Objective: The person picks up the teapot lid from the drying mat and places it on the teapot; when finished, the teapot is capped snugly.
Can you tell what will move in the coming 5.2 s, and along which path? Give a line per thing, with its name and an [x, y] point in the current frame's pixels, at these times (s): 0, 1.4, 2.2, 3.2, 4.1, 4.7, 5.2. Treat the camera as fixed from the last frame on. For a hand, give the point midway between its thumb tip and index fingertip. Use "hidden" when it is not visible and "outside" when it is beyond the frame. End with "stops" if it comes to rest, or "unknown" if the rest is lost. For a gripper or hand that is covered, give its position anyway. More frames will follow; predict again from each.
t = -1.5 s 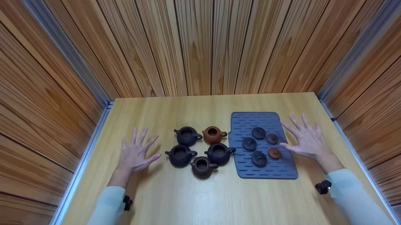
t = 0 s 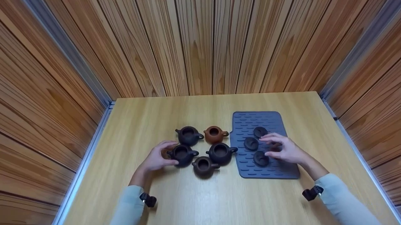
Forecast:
dark round teapot lid: [261, 159] [261, 159] [261, 158] [256, 146] [224, 144] [202, 143] [188, 146]
right hand: [266, 147] [263, 158] [263, 157] [257, 145] [226, 142] [205, 142] [191, 144]

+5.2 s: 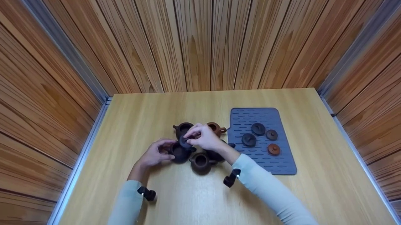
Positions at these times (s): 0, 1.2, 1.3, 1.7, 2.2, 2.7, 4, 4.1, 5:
dark round teapot lid: [186, 142] [178, 148] stops
left hand: [178, 149] [178, 149] [178, 149] [178, 149] [177, 149] [172, 131] [187, 130] stops
right hand: [189, 140] [180, 146] [180, 147] [180, 148] [180, 149] [181, 149] [188, 150] [190, 149] [221, 134]

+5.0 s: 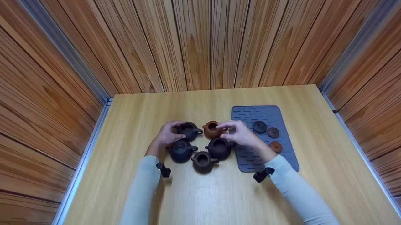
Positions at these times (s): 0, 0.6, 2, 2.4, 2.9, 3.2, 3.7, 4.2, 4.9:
dark round teapot lid: [250, 138] [250, 138] [247, 140] [246, 141] [246, 140] [246, 138] [244, 133] [234, 125] [215, 119]
right hand: [222, 132] [244, 130] [249, 139] [249, 140] [248, 139] [249, 137] [248, 132] [238, 125] [219, 119]

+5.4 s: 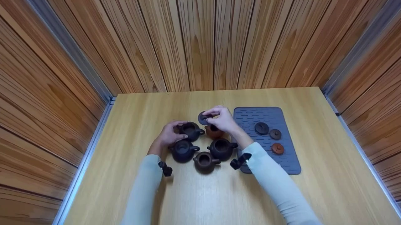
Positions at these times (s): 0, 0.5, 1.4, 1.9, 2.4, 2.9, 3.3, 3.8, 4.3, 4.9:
dark round teapot lid: [205, 118] [196, 116] [190, 124] [189, 127] stops
right hand: [208, 118] [199, 116] [193, 123] [192, 125] [192, 127] [193, 128] [193, 128] [193, 128] [194, 127] [204, 125]

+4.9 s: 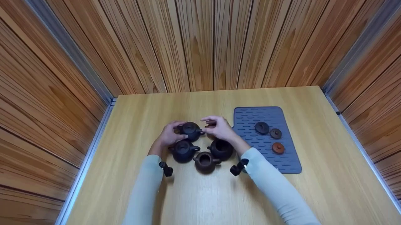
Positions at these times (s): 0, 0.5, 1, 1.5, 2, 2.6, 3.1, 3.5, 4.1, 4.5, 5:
left hand: [190, 129] [190, 130] [190, 130] [190, 130] [190, 130] [190, 129] [190, 129] [191, 129] [196, 124] [198, 123] [207, 121]
right hand: [205, 125] [217, 124] [235, 129] [260, 135] [275, 142] [278, 147] stops

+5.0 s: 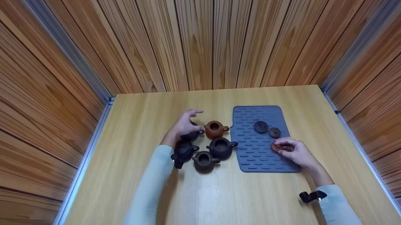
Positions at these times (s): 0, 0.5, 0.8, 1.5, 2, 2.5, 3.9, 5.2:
reddish-brown teapot lid: [277, 147] [277, 146] [277, 147] [277, 147] [276, 146] [276, 143] [241, 122] [217, 118]
left hand: [206, 120] [214, 123] [216, 125] stops
right hand: [279, 148] [279, 148] [279, 148] [279, 148] [278, 148] [277, 144] [242, 123] [219, 120]

